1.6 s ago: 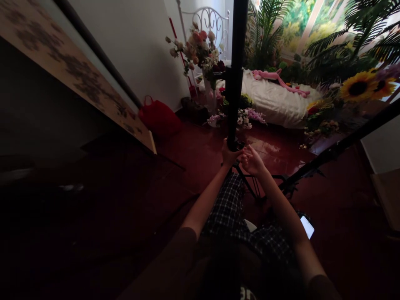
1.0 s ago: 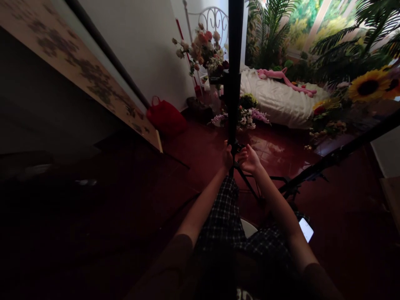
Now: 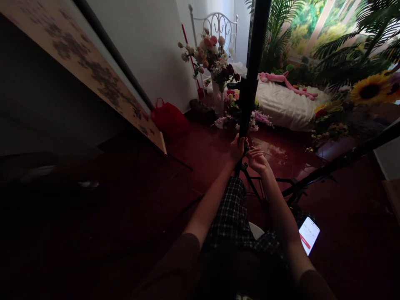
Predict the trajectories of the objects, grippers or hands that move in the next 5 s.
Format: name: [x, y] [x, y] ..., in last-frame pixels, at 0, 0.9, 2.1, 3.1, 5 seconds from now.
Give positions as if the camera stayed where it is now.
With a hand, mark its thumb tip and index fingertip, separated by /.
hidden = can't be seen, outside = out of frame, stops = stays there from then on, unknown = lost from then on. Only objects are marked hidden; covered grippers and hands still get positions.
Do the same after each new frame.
black tripod light stand: [244, 123] [246, 120] [244, 122] [245, 122] [246, 136]
black tripod light stand: [328, 169] [328, 169] [328, 169] [328, 169] [356, 161]
left hand: [243, 137]/[245, 140] [245, 136]/[246, 139] [245, 134]/[245, 137] [244, 134]/[245, 138] [329, 172]/[327, 169]
right hand: [250, 150]/[258, 150] [246, 139]/[253, 122] [245, 135]/[248, 123] [250, 147]/[251, 151] [337, 174]/[330, 182]

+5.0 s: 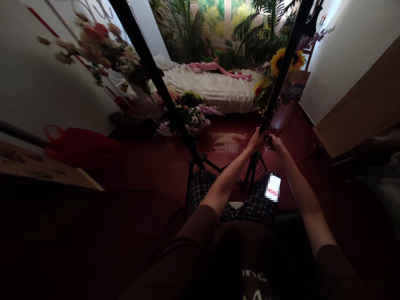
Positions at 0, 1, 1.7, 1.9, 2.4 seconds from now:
right hand: [269, 131]/[267, 139] [269, 145]/[269, 145] [254, 128]/[262, 111] unknown

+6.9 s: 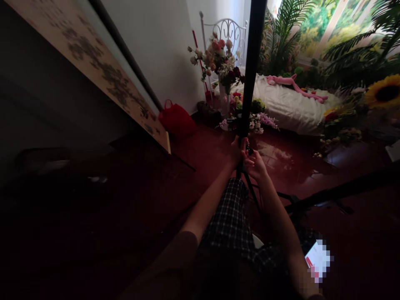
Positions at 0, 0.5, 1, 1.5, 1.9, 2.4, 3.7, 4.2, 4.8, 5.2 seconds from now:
black tripod light stand: [334, 193] [334, 193] [334, 193] [334, 193] [334, 193] [334, 193] [334, 193] [334, 193] [346, 189] [358, 176]
left hand: [244, 137]/[245, 141] [246, 137]/[246, 139] [247, 139]/[248, 137] [246, 139]/[247, 137] [244, 141]/[246, 141] [245, 141]/[245, 140] [245, 140]/[245, 141] [246, 140]/[245, 141] [256, 186]/[252, 176] [331, 203]/[331, 186]
right hand: [251, 148]/[248, 155] [253, 148]/[247, 155] [237, 139]/[246, 131] [230, 122]/[240, 131] [240, 85]/[239, 96] [244, 141]/[246, 134] [249, 151]/[250, 157] [253, 145]/[250, 161] [309, 198]/[301, 206] [354, 215]/[340, 212]

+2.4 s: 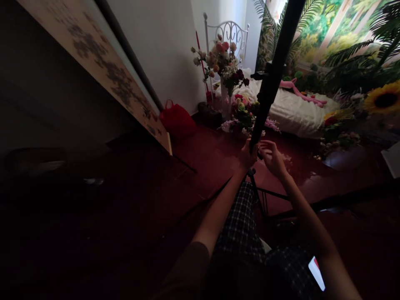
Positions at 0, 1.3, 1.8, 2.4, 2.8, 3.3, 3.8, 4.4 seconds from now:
black tripod light stand: [341, 200] [341, 200] [341, 200] [358, 192] [368, 179] [359, 170] [356, 166] [356, 164]
left hand: [256, 144]/[256, 142] [257, 143]/[256, 144] [258, 143]/[256, 143] [265, 188]/[260, 178] [344, 206]/[342, 189] [354, 187]/[342, 184] [350, 178]/[346, 171] [348, 177]/[344, 174]
right hand: [260, 144]/[260, 138] [262, 154]/[261, 159] [266, 148]/[262, 163] [321, 200]/[313, 208] [367, 217]/[351, 214] [360, 186]/[355, 195] [360, 178]/[353, 185] [358, 182]/[353, 188]

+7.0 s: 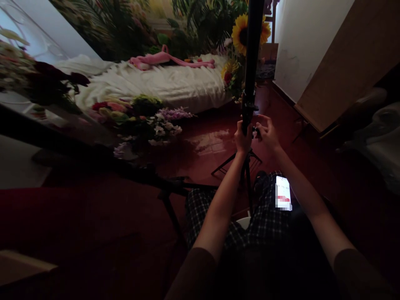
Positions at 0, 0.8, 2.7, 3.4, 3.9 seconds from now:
black tripod light stand: [91, 156] [91, 156] [94, 142] [91, 139] [95, 139]
black tripod light stand: [248, 112] [248, 112] [241, 129] stops
left hand: [250, 125]/[247, 122] [250, 124]/[248, 123] [107, 160]/[126, 157] [108, 161]/[127, 160] [114, 158]/[129, 160]

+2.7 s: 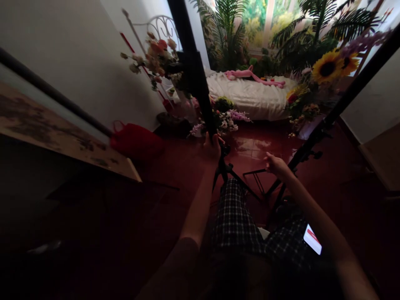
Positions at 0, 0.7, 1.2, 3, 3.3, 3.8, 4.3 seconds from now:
black tripod light stand: [209, 121] [211, 119] [213, 120] [215, 126] stops
left hand: [213, 133]/[217, 136] [215, 134]/[219, 138] [217, 134]/[219, 138] [220, 138]/[221, 141] stops
right hand: [265, 151]/[265, 160] [227, 149]/[226, 149] [226, 149]/[228, 147] [212, 141]/[212, 121] [231, 163]/[224, 154] [226, 152]/[229, 145] [228, 149]/[231, 146]

